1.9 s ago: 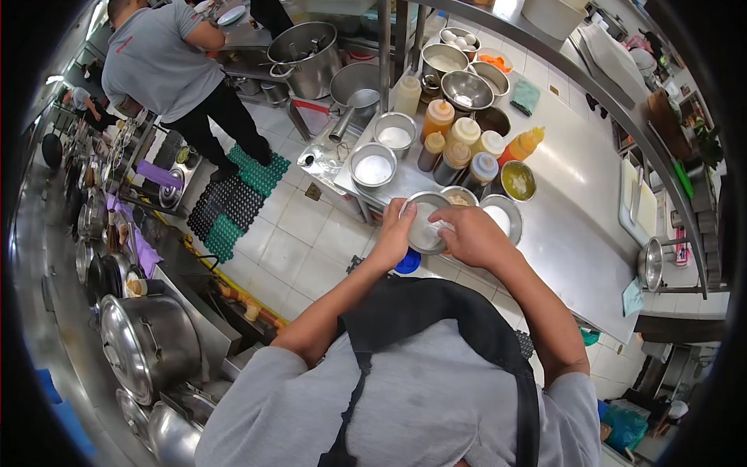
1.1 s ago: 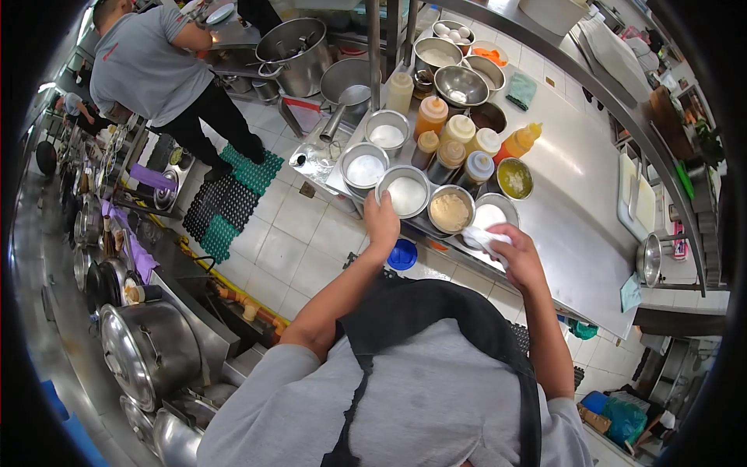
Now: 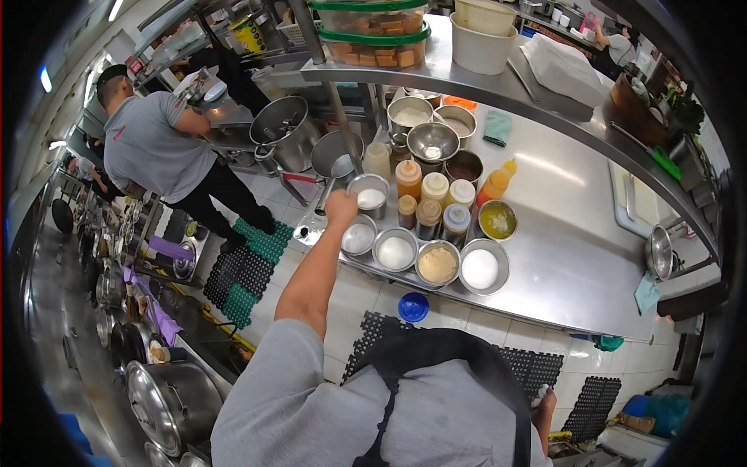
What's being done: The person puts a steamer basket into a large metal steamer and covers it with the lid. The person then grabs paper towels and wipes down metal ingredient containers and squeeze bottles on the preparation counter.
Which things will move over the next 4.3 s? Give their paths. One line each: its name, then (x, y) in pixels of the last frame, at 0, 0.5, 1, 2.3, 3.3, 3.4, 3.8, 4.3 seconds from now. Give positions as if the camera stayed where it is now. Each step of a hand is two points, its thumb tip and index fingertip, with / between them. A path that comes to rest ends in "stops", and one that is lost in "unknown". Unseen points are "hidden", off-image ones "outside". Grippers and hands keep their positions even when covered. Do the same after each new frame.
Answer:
steel container of white powder: (369, 195) (415, 214) (528, 316) (494, 292) (484, 264) (482, 263) (480, 261) (489, 276)
crumpled white paper towel: (540, 396) (553, 375) (556, 309) hidden (487, 260) (486, 261) (481, 261) (488, 276)
left hand: (352, 193)/(346, 199) (384, 204)/(372, 213) (520, 296)/(506, 294) (478, 257)/(501, 263) (455, 247)/(486, 240) (435, 234)/(489, 243) (449, 237)/(470, 230) (473, 245)/(488, 258)
right hand: (546, 390)/(543, 389) (552, 382)/(553, 379) (545, 314)/(553, 304) (489, 339)/(498, 321) (467, 306)/(475, 299) (480, 308)/(479, 301) (464, 301)/(468, 295) (484, 315)/(484, 309)

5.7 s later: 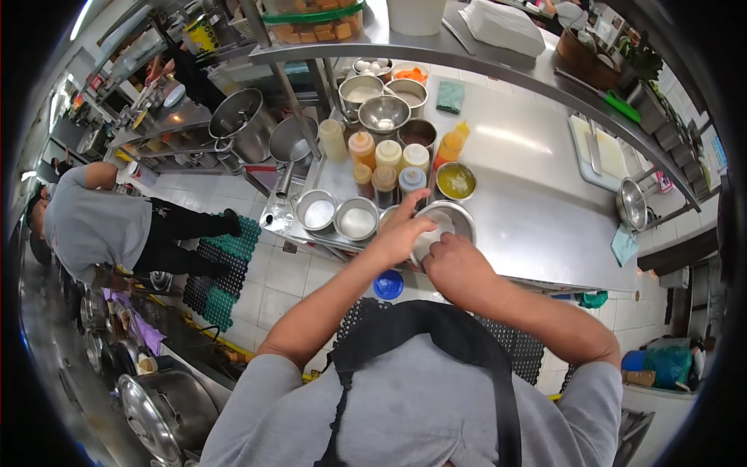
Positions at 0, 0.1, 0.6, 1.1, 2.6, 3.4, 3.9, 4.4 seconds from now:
steel container of white powder: (440, 236) (438, 233) (418, 235) (385, 213) (321, 172) (321, 172) hidden hidden
crumpled white paper towel: (445, 229) (441, 224) (424, 232) (458, 236) (619, 365) hidden hidden hidden
left hand: (436, 225)/(430, 193) (439, 216)/(422, 188) (401, 208)/(401, 205) (361, 204)/(373, 203) (276, 228)/(278, 234) (323, 280)/(319, 280) (413, 273)/(407, 272) (490, 309)/(483, 305)
right hand: (441, 275)/(440, 269) (430, 271)/(428, 263) (439, 233)/(430, 221) (470, 243)/(457, 226) (611, 372)/(612, 372) (509, 360)/(505, 363) (516, 330)/(514, 331) (540, 362)/(535, 358)

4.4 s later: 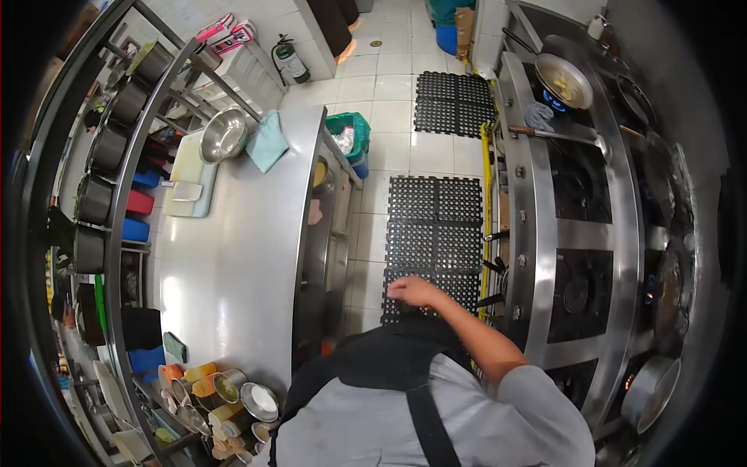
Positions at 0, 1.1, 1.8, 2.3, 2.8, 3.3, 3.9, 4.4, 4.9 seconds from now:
crumpled white paper towel: hidden hidden (361, 150) (361, 150) (361, 151) (346, 108) hidden hidden hidden
left hand: (325, 363)/(326, 361) (282, 120)/(277, 120) (275, 120)/(273, 123) (266, 129)/(263, 140) (277, 124)/(264, 134) (270, 124)/(269, 133) (285, 110)/(273, 109) (420, 203)/(423, 214) (442, 209)/(446, 213)
right hand: (388, 294)/(388, 292) (466, 191)/(465, 194) (393, 94)/(395, 97) (377, 121)/(382, 123) (355, 142)/(356, 142) (331, 102)/(330, 103) (370, 112)/(367, 114) (376, 139)/(368, 145) (356, 177)/(353, 186)

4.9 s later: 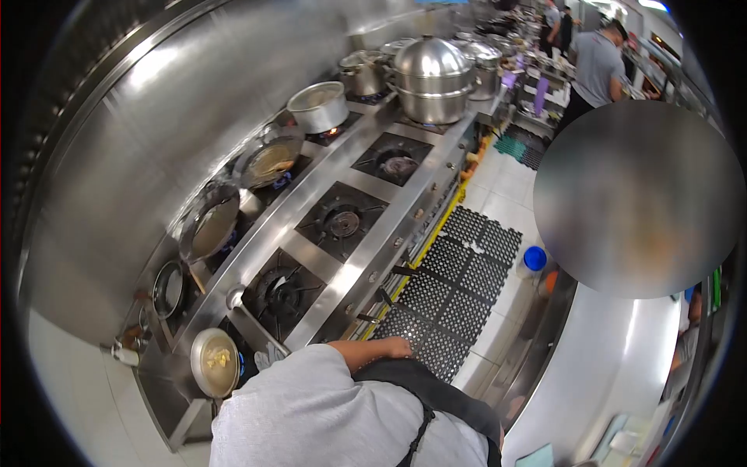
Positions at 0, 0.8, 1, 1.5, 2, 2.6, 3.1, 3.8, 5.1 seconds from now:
left hand: (408, 357)/(405, 353) (407, 323)/(404, 325) (415, 296)/(413, 302) (410, 290)/(408, 292) (433, 257)/(433, 256) (494, 225)/(489, 227) (507, 198)/(504, 202) (515, 179)/(513, 183) (483, 198)/(482, 200)
right hand: (473, 407)/(479, 403) (469, 328)/(469, 326) (473, 306)/(473, 306) (506, 313)/(504, 315) (536, 285)/(543, 287) (671, 189)/(677, 177) unknown

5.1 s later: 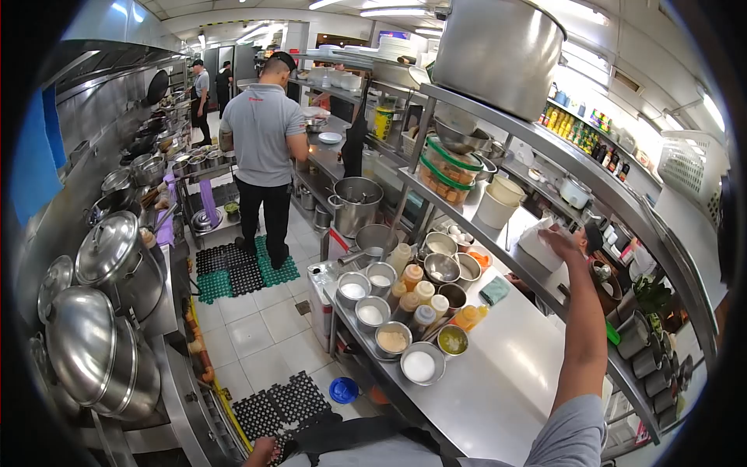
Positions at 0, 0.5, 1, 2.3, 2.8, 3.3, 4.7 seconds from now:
white paper towel: (540, 232) (542, 231) (544, 229) (550, 233) (482, 344) (415, 381) (447, 426)
left hand: (275, 439)/(277, 444) (273, 439)/(275, 445) (277, 426)/(278, 431) (279, 419)/(279, 422) (326, 382)/(328, 385) (413, 384)/(417, 381) (388, 352)/(385, 346)
right hand: (541, 235)/(546, 236) (546, 238)/(547, 240) (543, 241)/(547, 238) (566, 237)/(566, 238) (509, 326)/(501, 319) (430, 386)/(433, 381) (452, 432)/(450, 425)

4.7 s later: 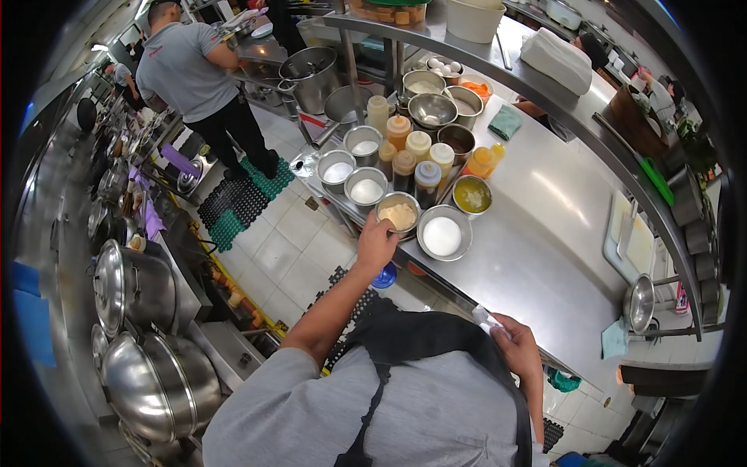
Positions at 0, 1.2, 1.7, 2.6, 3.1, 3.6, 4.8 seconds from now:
steel container of tan powder: (397, 215) (474, 274) (477, 284) (449, 276) (392, 252) (453, 281) (498, 288)
white paper towel: (488, 321) (502, 265) (514, 262) (477, 268) (506, 274) (462, 325) (490, 316)
left hand: (398, 236)/(393, 229) (451, 300)/(452, 290) (443, 252)/(473, 253) (417, 247)/(453, 256) (374, 248)/(415, 250) (430, 258)/(458, 276) (485, 288)/(476, 288)
right hand: (494, 330)/(491, 318) (492, 275)/(490, 270) (505, 278)/(499, 266) (498, 288)/(490, 272) (516, 289)/(522, 274) (470, 324)/(478, 302) (491, 314)/(497, 313)

